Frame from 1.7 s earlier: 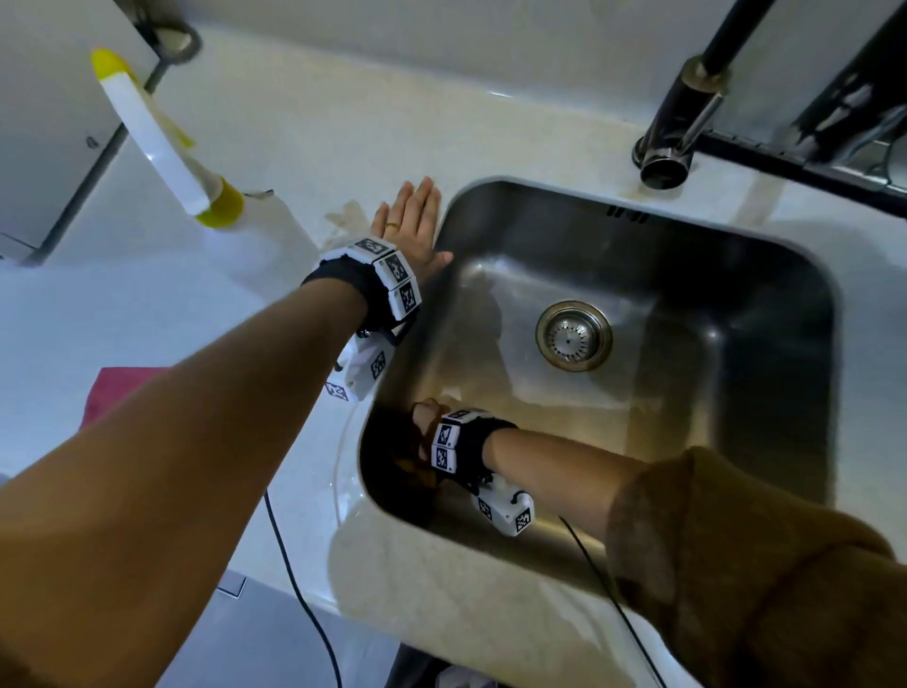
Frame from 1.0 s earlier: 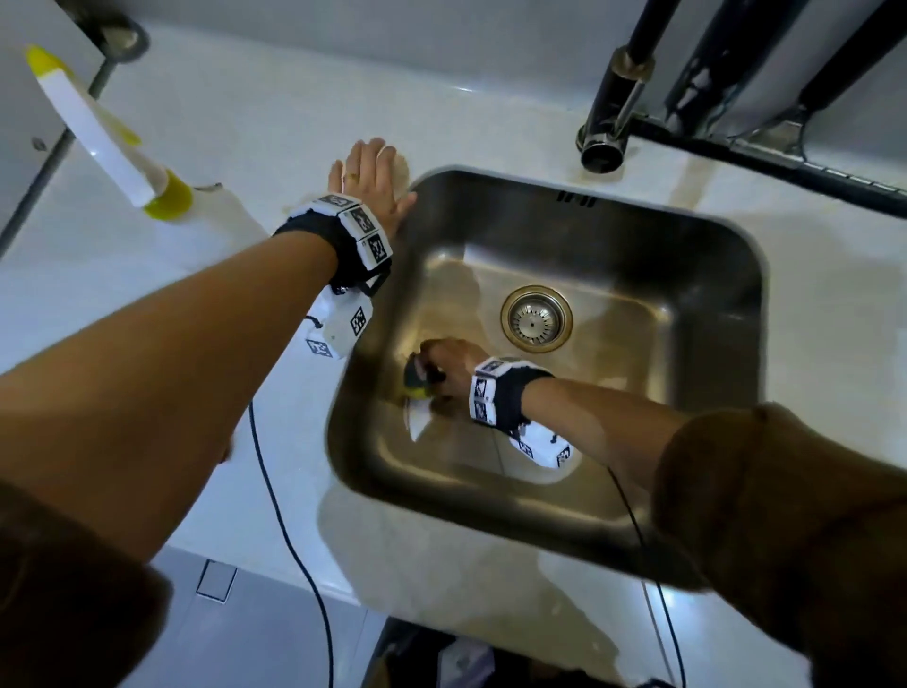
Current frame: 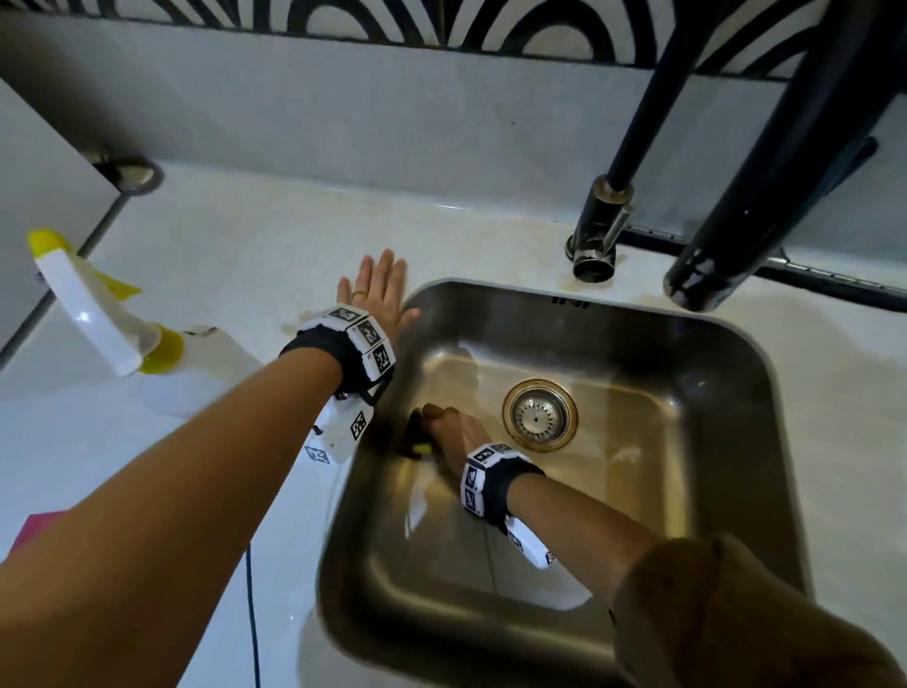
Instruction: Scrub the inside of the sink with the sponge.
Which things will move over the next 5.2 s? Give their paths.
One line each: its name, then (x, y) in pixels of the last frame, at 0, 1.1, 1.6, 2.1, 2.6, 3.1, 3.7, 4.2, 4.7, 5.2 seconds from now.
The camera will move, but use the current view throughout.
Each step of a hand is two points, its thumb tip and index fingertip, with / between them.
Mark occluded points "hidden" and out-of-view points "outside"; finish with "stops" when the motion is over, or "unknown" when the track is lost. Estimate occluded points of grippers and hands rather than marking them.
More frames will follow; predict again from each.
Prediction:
yellow and green sponge: (418, 436) (423, 395) (413, 436) (437, 367) (525, 367) (492, 379) (539, 375) (582, 382) (574, 377) (581, 385)
left hand: (414, 307)/(398, 259) (429, 283)/(414, 243) (429, 284)/(415, 243) (428, 283)/(414, 242) (429, 283)/(414, 241) (465, 284)/(455, 240) (462, 283)/(455, 241) (461, 283)/(454, 240) (482, 279)/(469, 232) (504, 292)/(490, 244)
right hand: (435, 451)/(419, 431) (441, 395)/(436, 382) (438, 440)/(429, 433) (458, 370)/(454, 358) (542, 383)/(536, 372) (519, 393)/(509, 382) (557, 391)/(552, 382) (598, 399)/(593, 394) (588, 395)/(581, 385) (600, 403)/(593, 399)

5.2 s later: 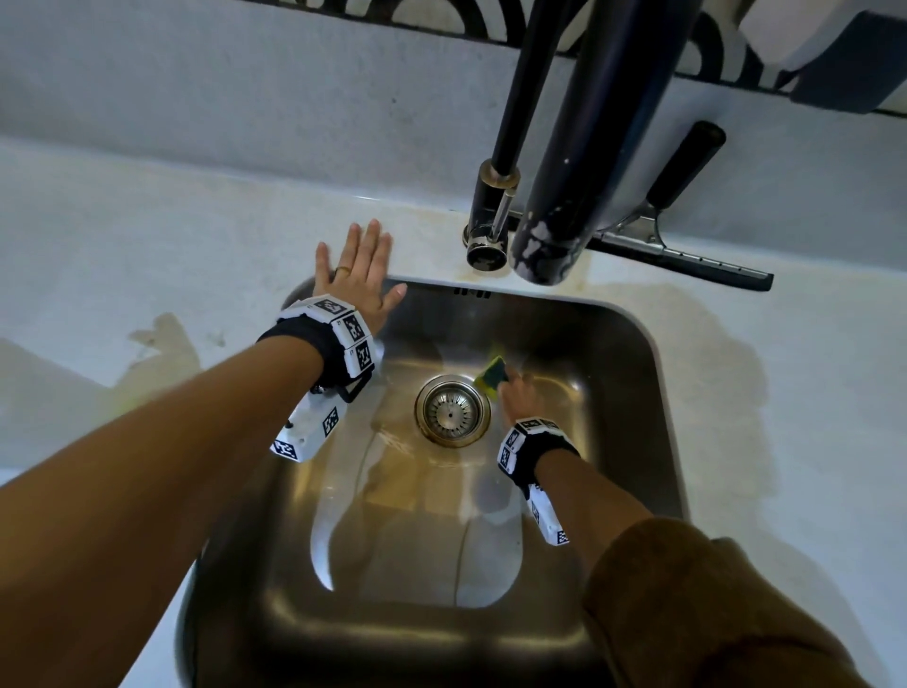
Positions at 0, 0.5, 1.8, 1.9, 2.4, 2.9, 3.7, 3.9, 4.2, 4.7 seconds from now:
yellow and green sponge: (492, 376) (544, 385) hidden hidden hidden hidden hidden (381, 502) (437, 469) (508, 532)
left hand: (401, 283)/(383, 232) (402, 285)/(384, 234) (396, 293)/(380, 241) (390, 301)/(376, 245) (383, 303)/(370, 248) (386, 305)/(369, 247) (389, 306)/(373, 248) (389, 306)/(373, 248) (381, 303)/(372, 248) (390, 309)/(370, 249)
right hand: (510, 392)/(504, 389) (555, 401)/(553, 390) (556, 552)/(553, 544) (568, 576)/(563, 591) (519, 582)/(515, 592) (440, 573)/(445, 579) (422, 518)/(428, 510) (381, 495)/(391, 500) (432, 472)/(440, 469) (528, 542)/(515, 534)

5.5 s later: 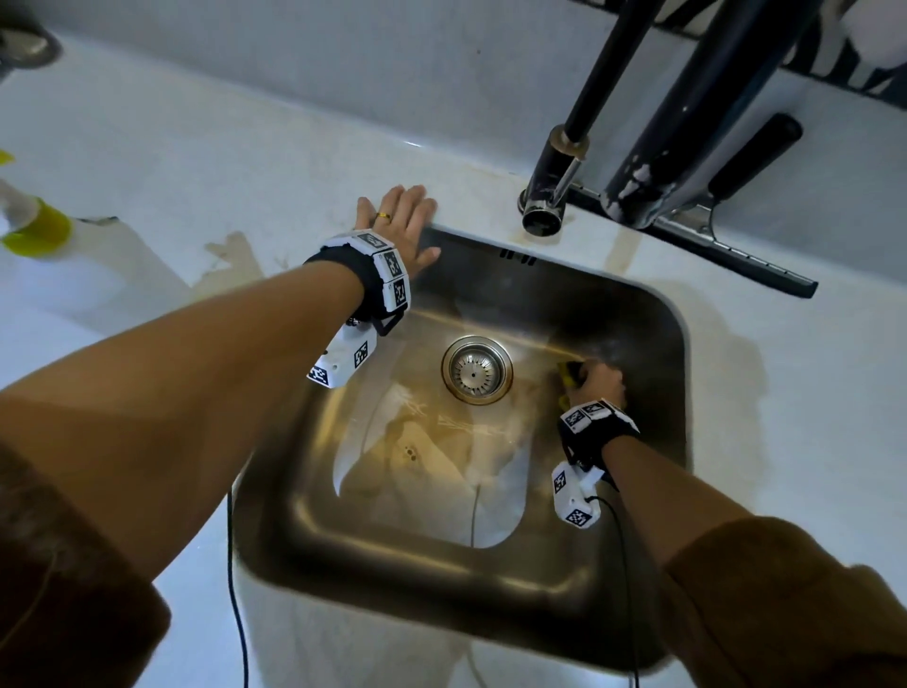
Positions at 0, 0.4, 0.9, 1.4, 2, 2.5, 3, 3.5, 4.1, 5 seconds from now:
yellow and green sponge: (571, 377) (572, 388) (505, 377) (458, 372) (420, 372) (396, 438) (429, 512) (441, 364) (386, 397) (461, 388)
right hand: (573, 383)/(576, 382) (572, 381)/(574, 395) (499, 380)/(501, 375) (449, 391)/(464, 378) (433, 382)/(419, 370) (414, 445)/(385, 441) (442, 511)/(423, 509) (455, 372)/(447, 356) (395, 399)/(390, 389) (481, 404)/(459, 385)

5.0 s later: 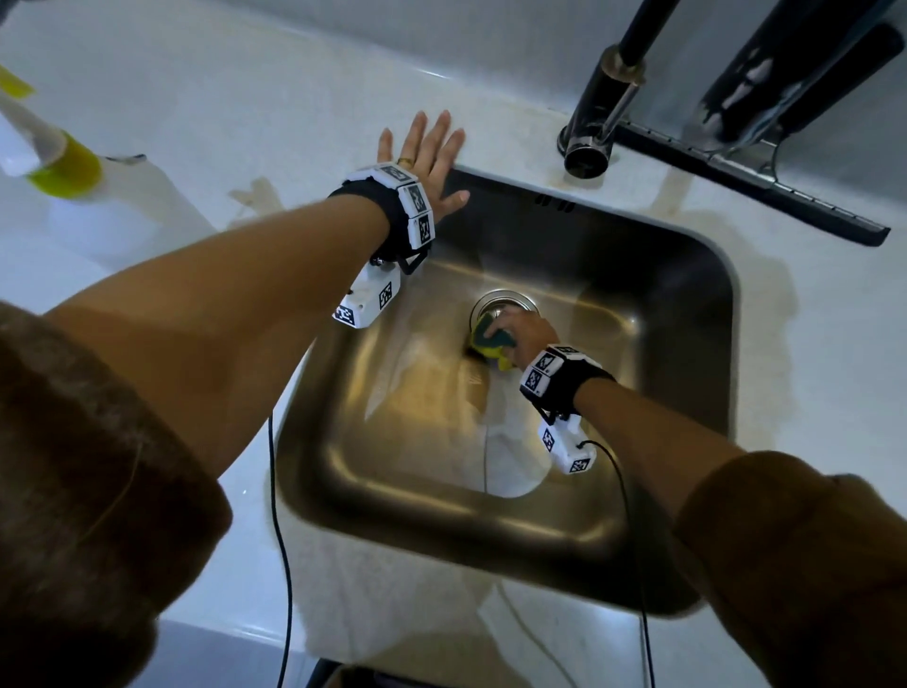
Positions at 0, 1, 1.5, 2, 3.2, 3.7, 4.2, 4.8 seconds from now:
yellow and green sponge: (490, 342) (464, 479) (438, 357) (436, 497) (383, 434) (442, 381) (423, 312) (395, 487)
right hand: (511, 358)/(488, 340) (472, 488)/(459, 476) (454, 364)/(440, 349) (445, 509)/(434, 499) (387, 449)/(369, 437) (435, 394)/(435, 379) (423, 321)/(411, 307) (398, 513)/(384, 495)

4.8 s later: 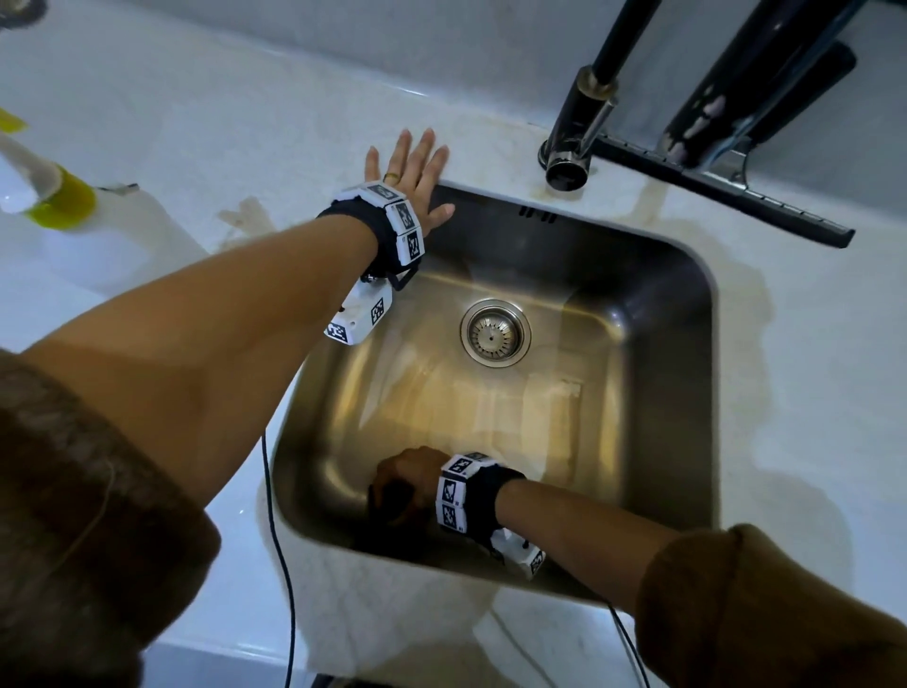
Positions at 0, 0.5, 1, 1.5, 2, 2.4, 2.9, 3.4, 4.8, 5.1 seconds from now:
yellow and green sponge: (391, 499) (529, 357) (527, 380) (541, 365) (570, 388) (567, 421) (579, 401) (557, 423) (472, 540) (479, 547)
left hand: (448, 206)/(442, 147) (507, 212)/(497, 148) (511, 218)/(504, 156) stops
right hand: (395, 525)/(380, 508) (514, 372)/(521, 362) (536, 384)/(518, 365) (545, 355)/(541, 350) (581, 379)/(581, 379) (585, 413)/(581, 414) (582, 397)/(579, 394) (567, 433)/(565, 417) (480, 516)/(461, 501) (488, 514)/(464, 498)

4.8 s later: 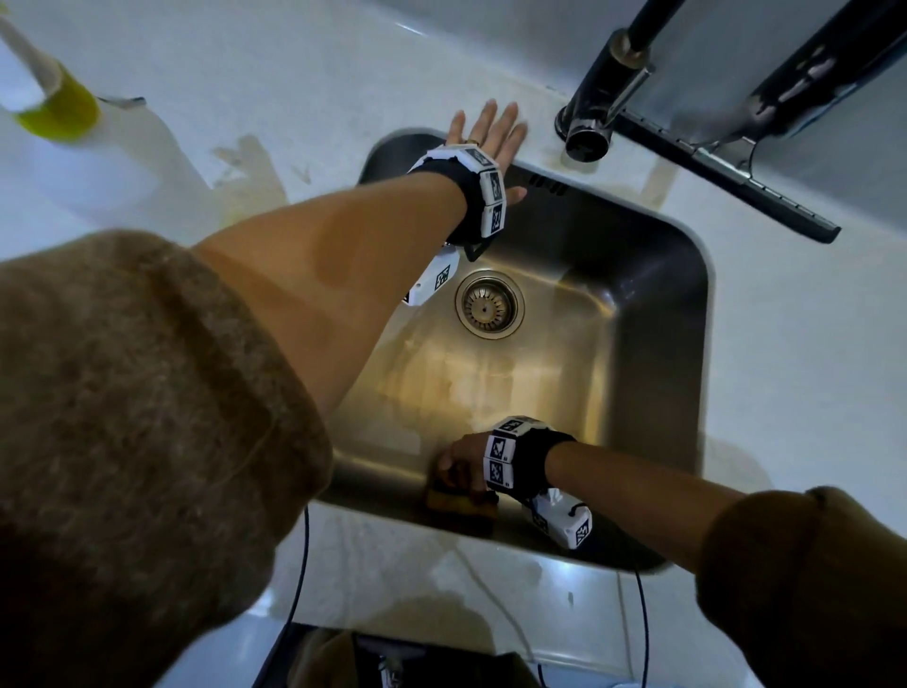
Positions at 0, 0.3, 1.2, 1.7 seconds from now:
yellow and green sponge: (461, 504) (468, 510) (468, 405) (416, 377)
left hand: (518, 190)/(518, 123) (518, 189)/(517, 123) (428, 298)/(426, 301) (404, 329)/(376, 323)
right hand: (470, 482)/(450, 466) (478, 480)/(453, 463) (482, 416)/(479, 401) (398, 404)/(424, 351)

